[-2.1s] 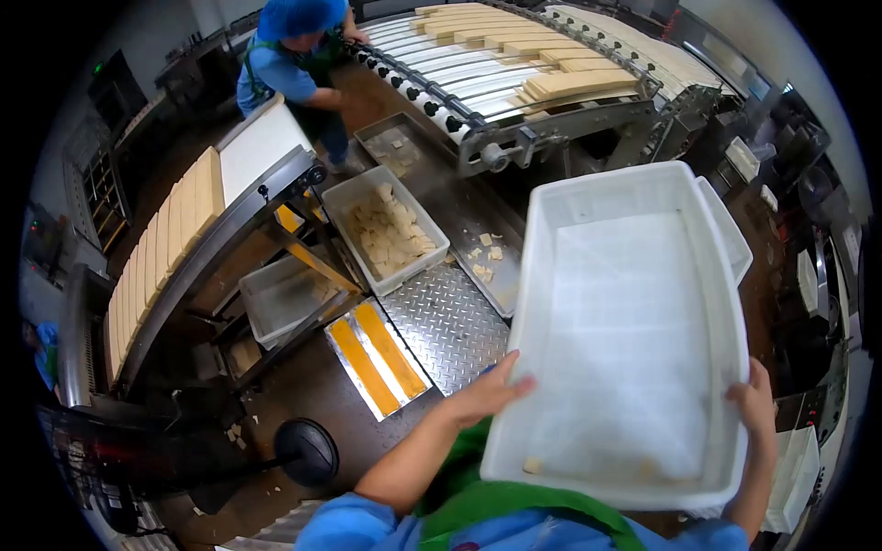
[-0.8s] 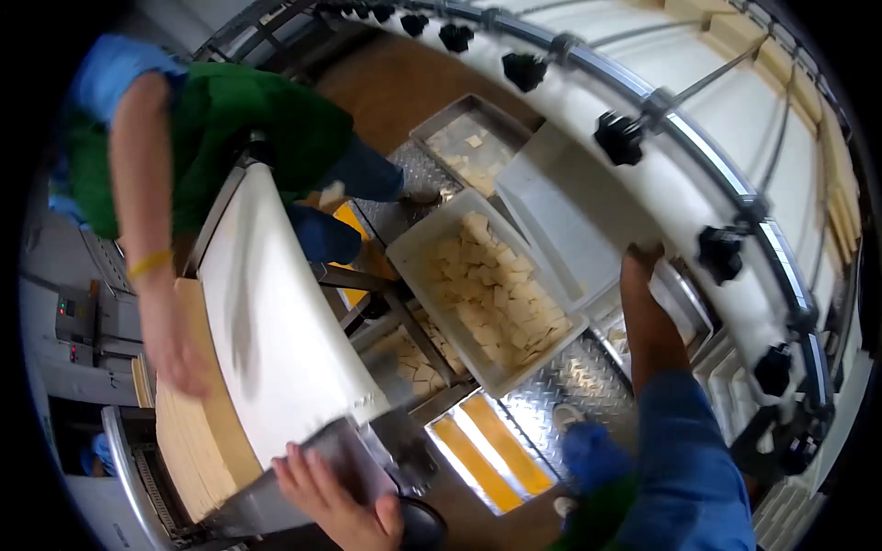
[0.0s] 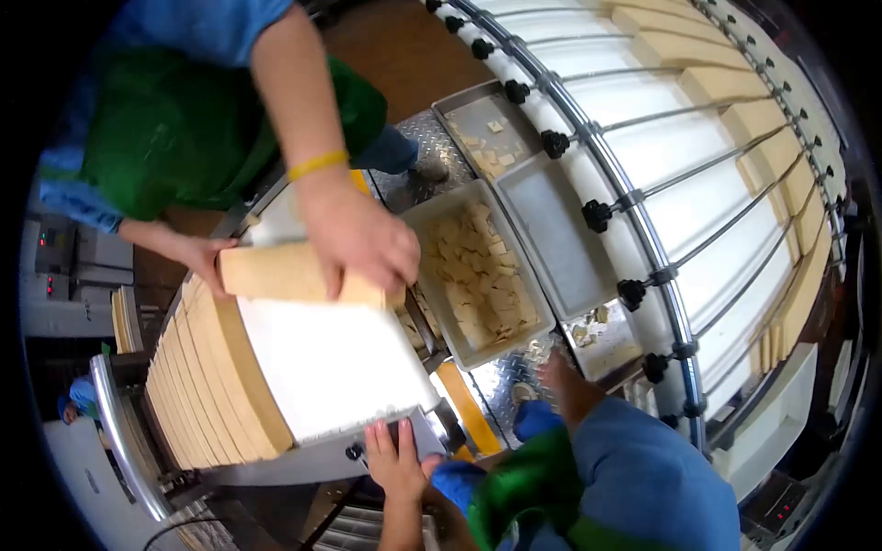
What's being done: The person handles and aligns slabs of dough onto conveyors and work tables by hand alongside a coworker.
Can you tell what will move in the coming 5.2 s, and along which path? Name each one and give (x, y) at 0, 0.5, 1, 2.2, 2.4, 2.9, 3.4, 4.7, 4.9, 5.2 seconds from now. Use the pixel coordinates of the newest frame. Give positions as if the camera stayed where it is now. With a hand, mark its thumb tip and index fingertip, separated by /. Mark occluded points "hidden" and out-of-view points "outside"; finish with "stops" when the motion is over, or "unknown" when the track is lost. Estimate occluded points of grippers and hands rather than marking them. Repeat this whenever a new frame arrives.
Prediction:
long beige dough slab: (248, 372) (248, 372) (230, 358) (726, 321) (764, 333) (775, 286) (788, 281) (806, 256) stops
left hand: (440, 457)/(403, 422) (439, 452)/(399, 423) (285, 429)/(249, 430) (632, 442)/(680, 378) (720, 438)/(755, 381) (740, 354)/(763, 326) (759, 317)/(785, 286) (491, 328)/(427, 293) (468, 339)/(406, 307) (411, 369)/(350, 344)
right hand: (549, 344)/(539, 362) (509, 330)/(507, 323) (243, 323)/(243, 280) (777, 259)/(788, 264) (792, 270)/(790, 279) (802, 235)/(801, 239) (796, 247)/(809, 228) unknown

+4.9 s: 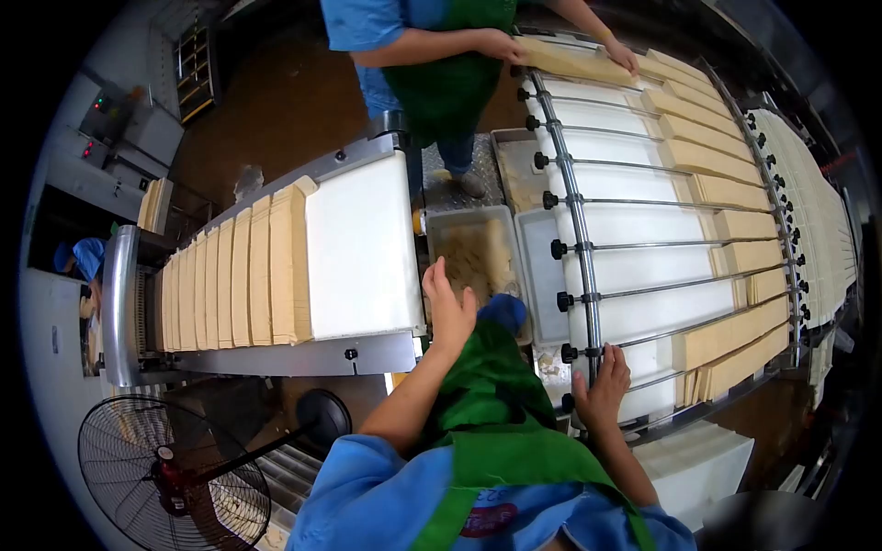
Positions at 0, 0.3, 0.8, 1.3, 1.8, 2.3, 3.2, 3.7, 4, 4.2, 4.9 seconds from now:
long beige dough slab: (289, 264) (289, 264) (292, 260) (289, 254) (349, 250) (591, 277) (691, 306) (716, 297) (739, 296) stops
small dough offcut: hidden hidden hidden hidden hidden hidden hidden (664, 295) (506, 261) hidden hidden
left hand: (465, 289)/(438, 258) (427, 293)/(399, 267) (313, 329)/(278, 332) (316, 321)/(277, 316) (341, 315)/(305, 295) (504, 309)/(526, 263) (672, 326)/(691, 303) (647, 301)/(666, 270) (503, 284)/(498, 240) (406, 288)/(377, 258) (301, 325)/(268, 315)
right hand: (580, 375)/(609, 345) (582, 379)/(608, 348) (508, 327)/(519, 291) (284, 218)/(294, 190) (344, 202)/(376, 169) (661, 260)/(688, 277) (745, 284)/(749, 289) (711, 307)/(729, 295) (652, 315)/(649, 310) (568, 258)/(565, 249) (269, 220)/(279, 191)

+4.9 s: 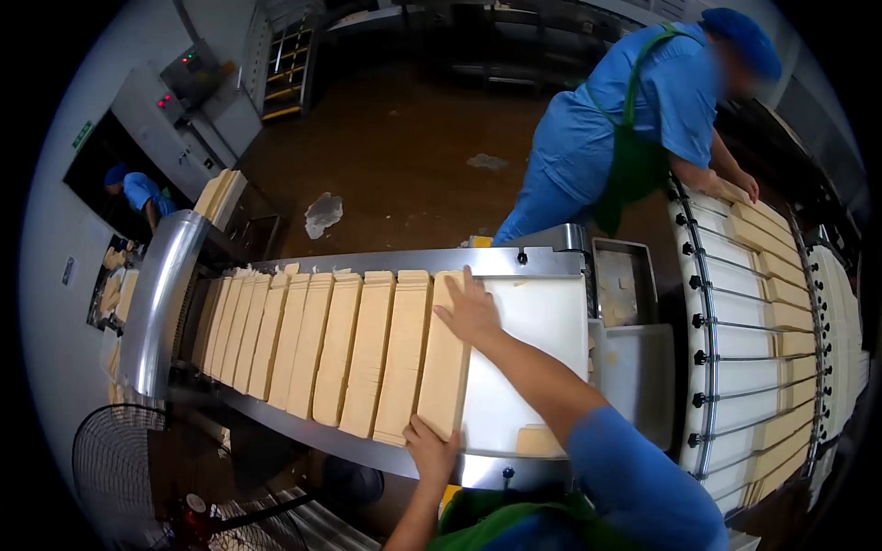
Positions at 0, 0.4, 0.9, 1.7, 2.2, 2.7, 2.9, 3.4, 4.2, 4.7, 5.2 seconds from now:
long beige dough slab: (444, 355) (490, 366) (696, 391) (763, 406) (763, 406) (782, 403) stops
long beige dough slab: hidden hidden hidden hidden hidden (427, 368) (427, 368) (425, 356) (538, 363) (738, 374) (759, 375)
small dough offcut: hidden hidden hidden hidden (754, 407) (660, 424) hidden hidden hidden hidden hidden
left hand: (454, 435)/(413, 416) (468, 439)/(432, 412) (627, 418)/(632, 379) (734, 420)/(750, 402) (746, 413)/(757, 395) (654, 411)/(656, 389) (514, 418)/(481, 405) (443, 428)/(401, 415) (501, 430)/(473, 403) (706, 396)/(716, 359) (733, 386)/(744, 363)
right hand: (439, 309)/(454, 277) (493, 316)/(522, 293) (729, 376)/(743, 377) (788, 387)/(785, 396) (780, 398)/(790, 394) (735, 408)/(739, 390) (679, 409)/(687, 384) (473, 349)/(485, 322) (552, 319)/(587, 302) (768, 363)/(772, 374) (790, 360)/(783, 369)

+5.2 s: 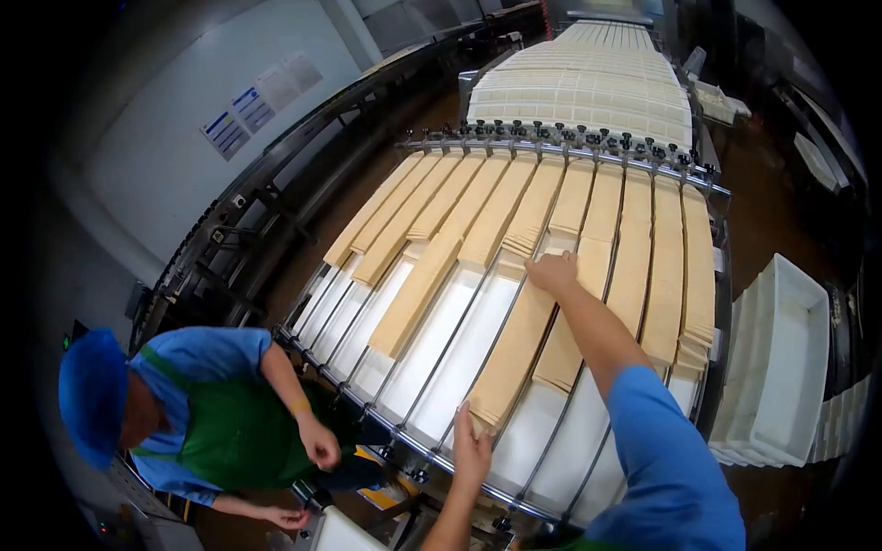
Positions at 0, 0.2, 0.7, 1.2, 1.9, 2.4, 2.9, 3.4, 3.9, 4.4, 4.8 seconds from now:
long beige dough slab: (513, 351) (521, 336) (528, 319) (536, 297) (536, 297) (536, 297) (536, 297) (536, 297) (536, 297) (536, 297) hidden
long beige dough slab: hidden hidden hidden hidden outside outside outside (373, 497) (456, 348) (484, 310) (477, 322)
small dough offcut: hidden hidden (479, 430) (463, 520) outside outside outside hidden hidden hidden hidden
left hand: (484, 430)/(464, 404) (496, 408)/(474, 382) (481, 446)/(461, 419) outside outside outside outside (401, 522)/(359, 511) (436, 425)/(422, 401) (461, 375)/(452, 355) (433, 468)/(419, 453)
right hand: (531, 261)/(546, 264) (540, 257)/(551, 251) (525, 270)/(546, 246) (446, 495)/(433, 469) outside outside outside/(340, 527) (429, 391)/(466, 359) (489, 267)/(506, 266) (485, 271)/(504, 250) (483, 273)/(507, 248)

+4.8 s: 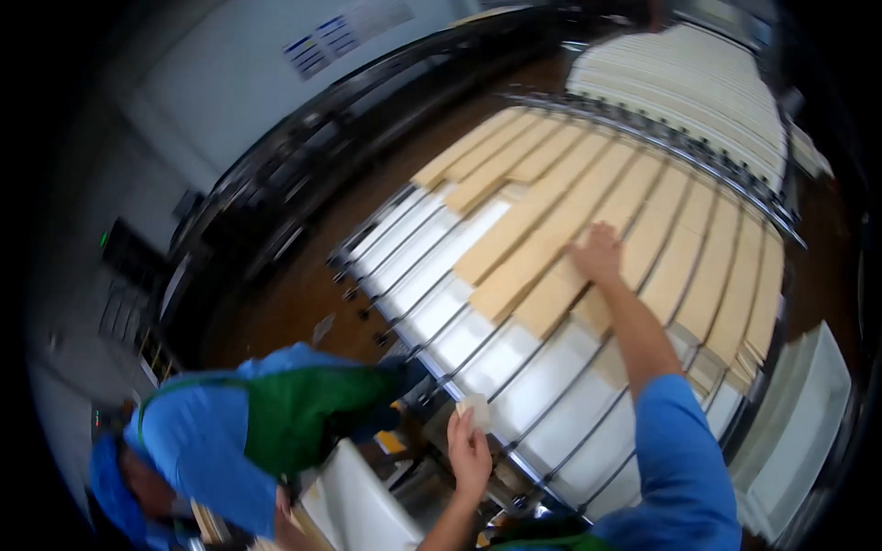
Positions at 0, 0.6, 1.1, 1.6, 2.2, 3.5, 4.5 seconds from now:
long beige dough slab: (558, 289) (480, 399) hidden hidden hidden hidden hidden
long beige dough slab: hidden outside outside outside outside (702, 457) (739, 390)
small dough offcut: (475, 412) outside hidden hidden hidden hidden hidden
left hand: (479, 429)/(469, 410) outside outside outside outside (644, 543)/(663, 515) (480, 532)/(449, 511)
right hand: (571, 242)/(598, 224) (444, 495)/(427, 469) outside (301, 541)/(290, 522) (311, 513)/(312, 486) (736, 373)/(741, 366) (608, 451)/(618, 419)

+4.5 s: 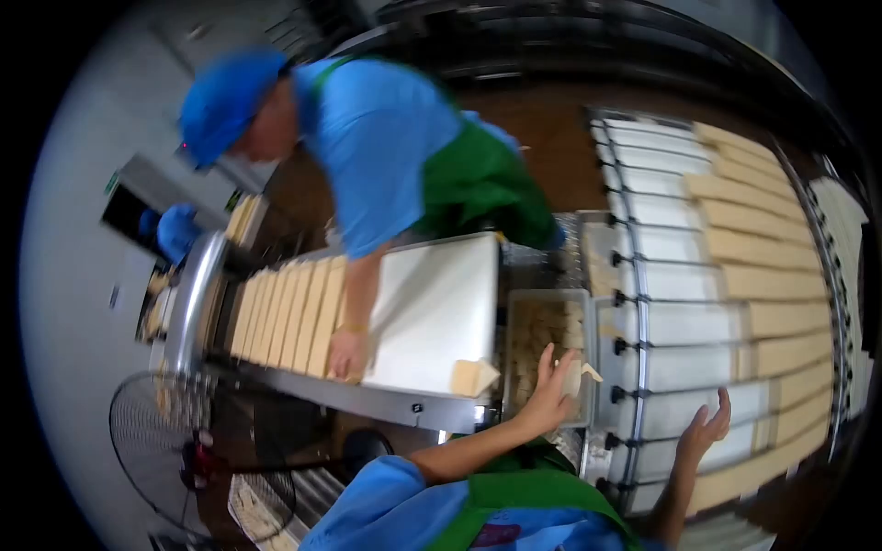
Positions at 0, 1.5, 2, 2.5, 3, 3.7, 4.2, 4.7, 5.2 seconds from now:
long beige dough slab: hidden (353, 313) (504, 329) (683, 459) (719, 448) (720, 448) (762, 433) (762, 433) hidden
left hand: (569, 392)/(572, 350) (350, 365)/(328, 352) (446, 362)/(436, 327) (605, 484)/(638, 462) (650, 470)/(679, 456) (632, 434)/(657, 405) (491, 374)/(487, 347) (333, 374)/(305, 366) (338, 360)/(312, 353)
right hand: (701, 407)/(721, 391) (347, 279)/(364, 255) (543, 305)/(592, 309) (740, 434)/(740, 442) (769, 425)/(772, 430) (777, 414)/(790, 418) (725, 368)/(728, 367) (440, 331)/(442, 325) (331, 289)/(340, 266)

